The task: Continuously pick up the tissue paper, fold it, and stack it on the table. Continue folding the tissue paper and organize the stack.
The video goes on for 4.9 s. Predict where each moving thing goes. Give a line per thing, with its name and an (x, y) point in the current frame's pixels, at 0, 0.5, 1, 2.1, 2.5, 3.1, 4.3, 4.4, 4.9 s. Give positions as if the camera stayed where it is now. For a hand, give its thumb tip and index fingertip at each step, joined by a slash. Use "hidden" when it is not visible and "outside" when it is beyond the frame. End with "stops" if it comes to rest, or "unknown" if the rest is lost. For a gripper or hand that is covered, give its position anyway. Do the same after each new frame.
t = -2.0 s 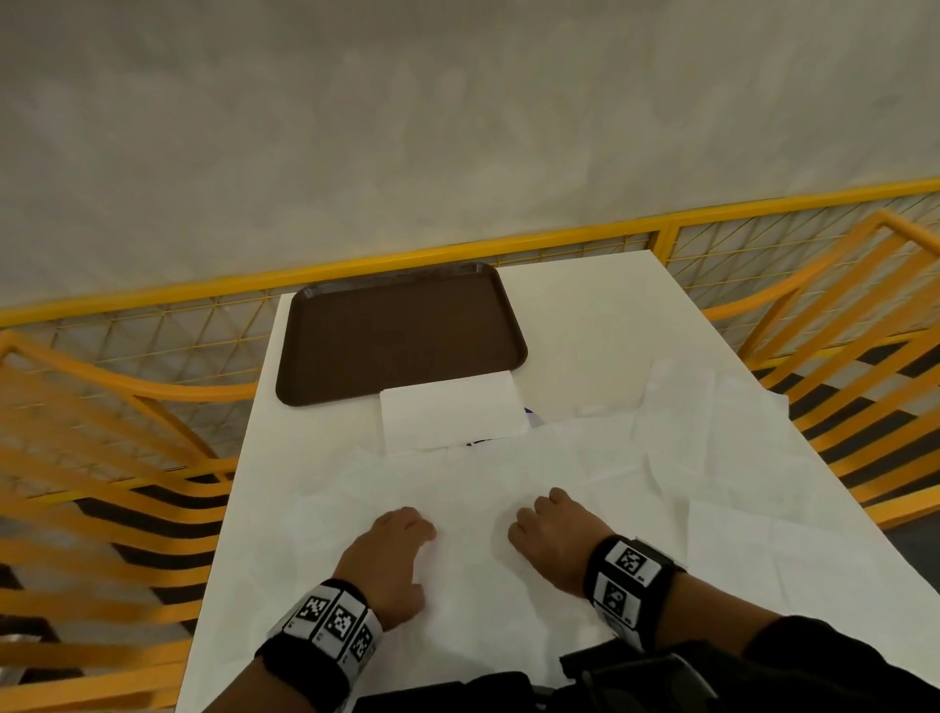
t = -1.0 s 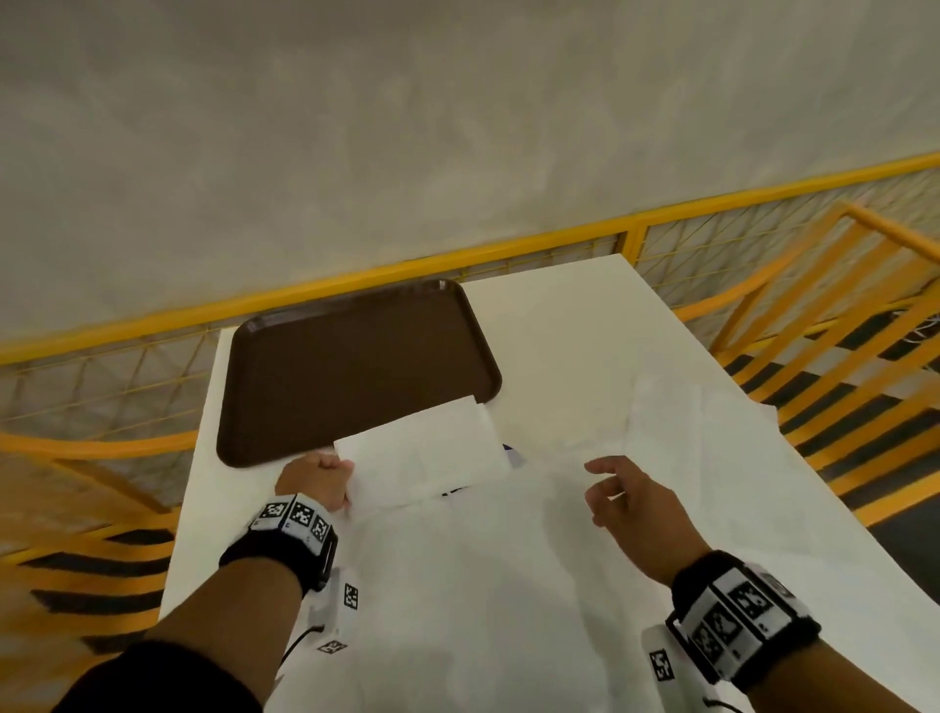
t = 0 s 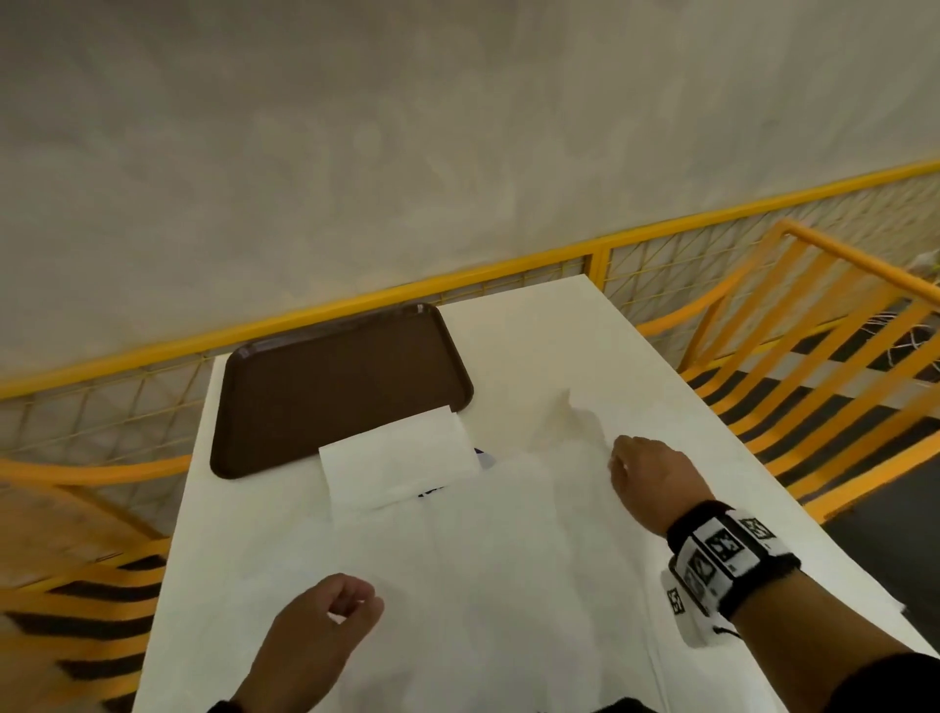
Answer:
white tissue sheet: (595, 448) (479, 568) (452, 594) (391, 454) stops
white tissue sheet: hidden hidden hidden (662, 465) (662, 465) (662, 465) (477, 585) (470, 595) (442, 570)
left hand: (382, 602)/(377, 599) (400, 596)/(382, 499) (393, 670)/(386, 544) (344, 459)/(302, 439) (376, 564)/(361, 550) (394, 682)/(401, 635) (428, 595)/(398, 514) (420, 586)/(400, 537) (381, 563)/(368, 560)
right hand: (613, 456)/(619, 466) (546, 478)/(573, 487) (526, 572)/(513, 502) (447, 435)/(460, 409) (552, 461)/(578, 437) (639, 489)/(639, 497) (558, 596)/(553, 486) (547, 597)/(539, 535) (510, 519)/(513, 530)

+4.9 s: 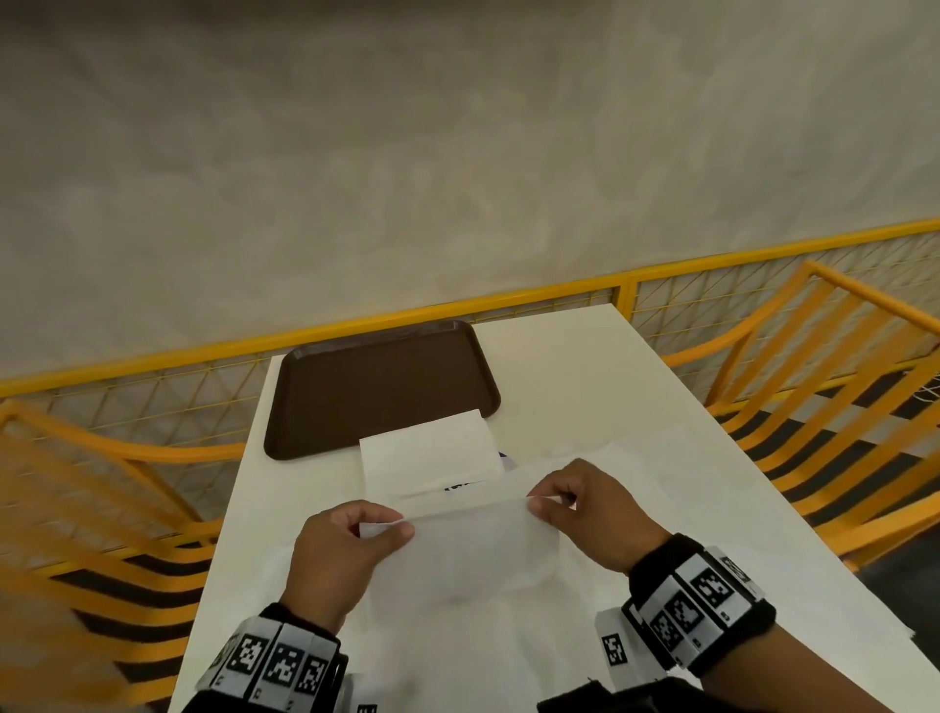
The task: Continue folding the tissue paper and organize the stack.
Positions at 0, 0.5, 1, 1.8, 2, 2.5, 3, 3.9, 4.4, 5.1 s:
white tissue sheet: (464, 551) (437, 506) (425, 453) stops
white tissue sheet: hidden hidden hidden (469, 652) (469, 652) (469, 652) (510, 636) (488, 562) (466, 556) (479, 534)
left hand: (415, 526)/(404, 522) (384, 475)/(381, 479) (373, 469)/(375, 460) (434, 624)/(374, 595) (422, 622)/(384, 606) (423, 711)/(403, 602) (449, 619)/(439, 584) (365, 565)/(382, 565) (365, 546)/(363, 519) (372, 577)/(402, 526)
right hand: (529, 501)/(531, 510) (486, 487)/(489, 475) (479, 446)/(482, 435) (529, 659)/(516, 619) (515, 675)/(495, 605) (579, 712)/(559, 662) (555, 574)/(560, 569) (580, 533)/(569, 532) (556, 517)/(570, 529) (545, 494)/(551, 490)

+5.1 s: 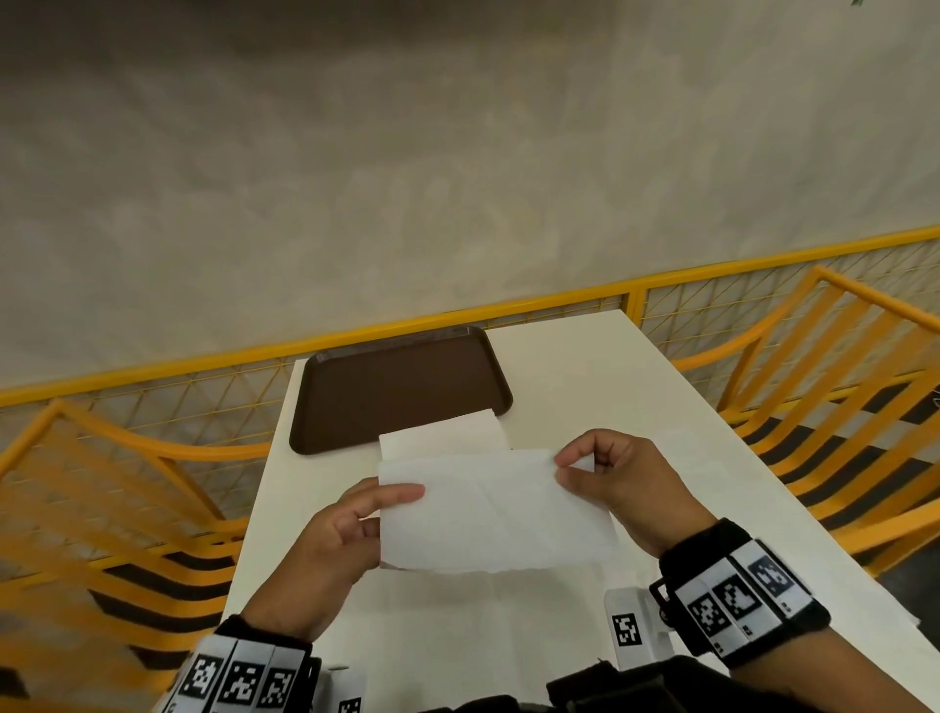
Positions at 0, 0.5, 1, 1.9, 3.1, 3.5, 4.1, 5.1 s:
white tissue sheet: (492, 510) (452, 472) (441, 448) stops
white tissue sheet: (763, 615) (763, 615) (763, 615) (763, 615) (763, 615) (763, 615) (721, 615) (530, 582)
left hand: (396, 542)/(422, 498) (405, 503)/(411, 459) (399, 478)/(398, 443) (387, 477)/(378, 461) unknown
right hand: (553, 473)/(558, 468) (508, 480)/(502, 469) (493, 438)/(483, 436) (532, 440)/(536, 416) (807, 624)/(834, 632) (773, 603)/(755, 527) (707, 530)/(706, 522) (638, 522)/(630, 525)

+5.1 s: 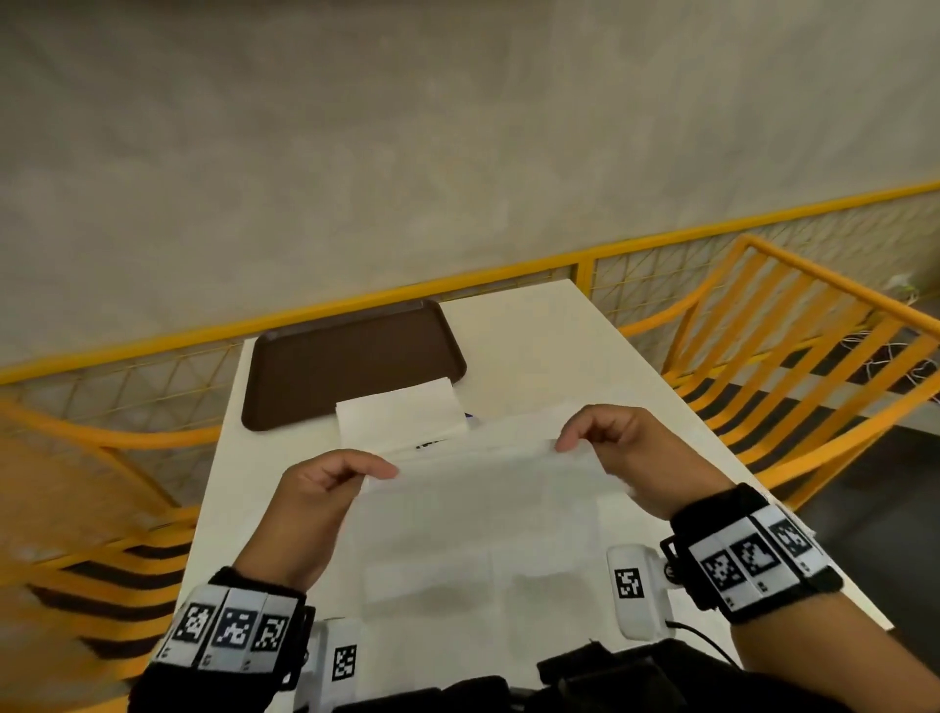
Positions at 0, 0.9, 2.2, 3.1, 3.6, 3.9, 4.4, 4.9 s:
white tissue sheet: (477, 522) (425, 448) (395, 387) stops
white tissue sheet: hidden hidden (559, 447) (536, 443) (477, 420) (425, 386) (421, 427) (419, 434)
left hand: (370, 480)/(393, 481) (370, 477)/(375, 447) (378, 498)/(375, 483) (411, 550)/(400, 496) (416, 409)/(417, 383) (359, 383)/(363, 362) (329, 398)/(332, 411) (358, 437)/(353, 404)
right hand: (572, 460)/(563, 460) (500, 431)/(505, 434) (511, 485)/(528, 466) (568, 434)/(585, 430) (525, 320)/(538, 332) (499, 402)/(490, 371) (528, 378)/(516, 391) (495, 417)/(502, 424)

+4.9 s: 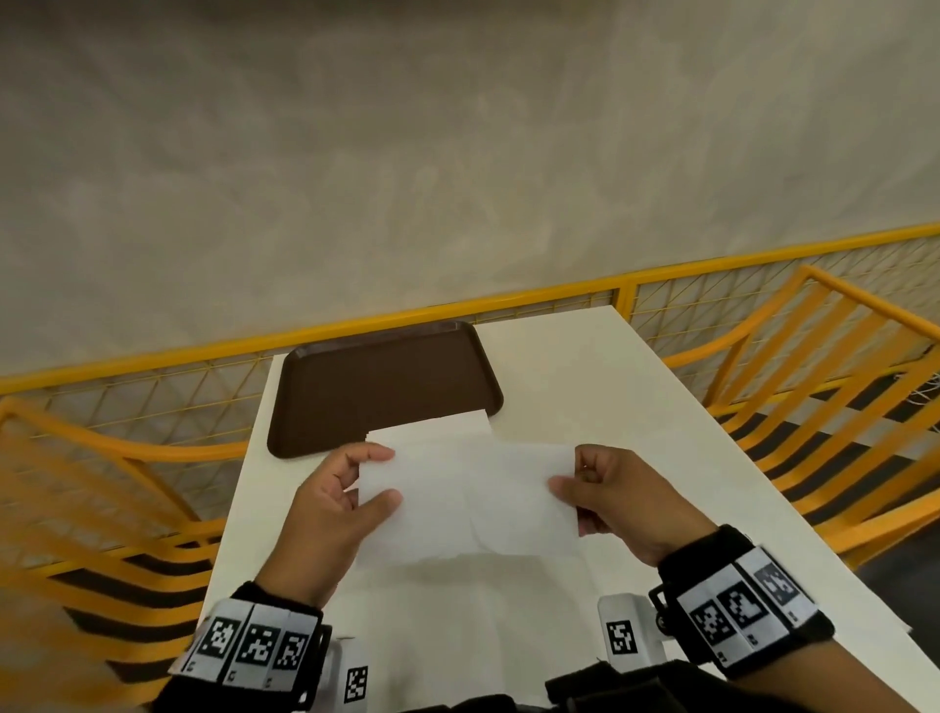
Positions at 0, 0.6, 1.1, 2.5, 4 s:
white tissue sheet: (467, 500) (437, 436) (434, 444) stops
white tissue sheet: hidden hidden hidden (644, 476) (584, 452)
left hand: (397, 496)/(394, 460) (374, 461)/(390, 444) (376, 465)/(390, 452) (431, 659)/(426, 579) (489, 564)/(477, 520)
right hand: (550, 480)/(556, 487) (520, 450)/(520, 447) (563, 496)/(567, 492) (592, 509)/(605, 505) (644, 348)/(648, 353)

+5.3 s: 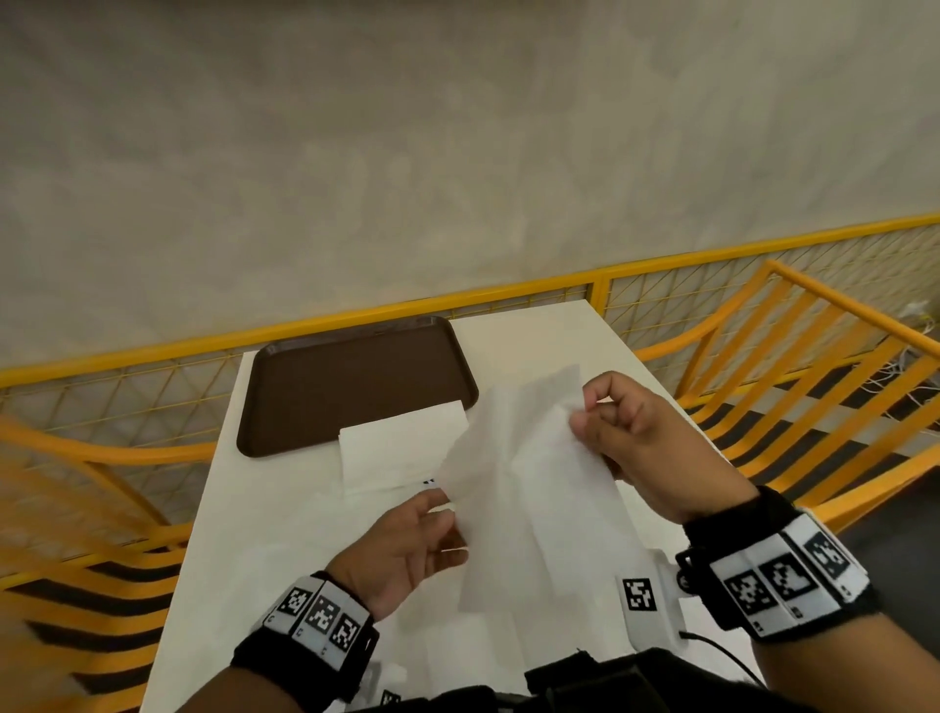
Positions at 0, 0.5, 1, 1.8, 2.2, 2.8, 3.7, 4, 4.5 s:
white tissue sheet: (532, 492) (496, 474) (475, 495) (405, 430) (409, 432) (408, 441) stops
white tissue sheet: hidden hidden hidden hidden hidden (476, 584) (509, 572) (499, 562) (409, 539)
left hand: (462, 516)/(468, 496) (391, 474)/(408, 467) (374, 463)/(387, 463) (353, 472)/(362, 436) (369, 471)/(366, 446) (422, 631)/(402, 606) (486, 538)/(469, 516) (465, 519)/(446, 520) (358, 472)/(352, 475)
right hand: (572, 412)/(585, 415) (572, 461)/(569, 454) (554, 459)/(551, 433) (507, 468)/(512, 451) (501, 581)/(507, 550) (546, 565)/(562, 537) (543, 482)/(545, 486) (534, 492)/(540, 460) (489, 508)/(488, 512)

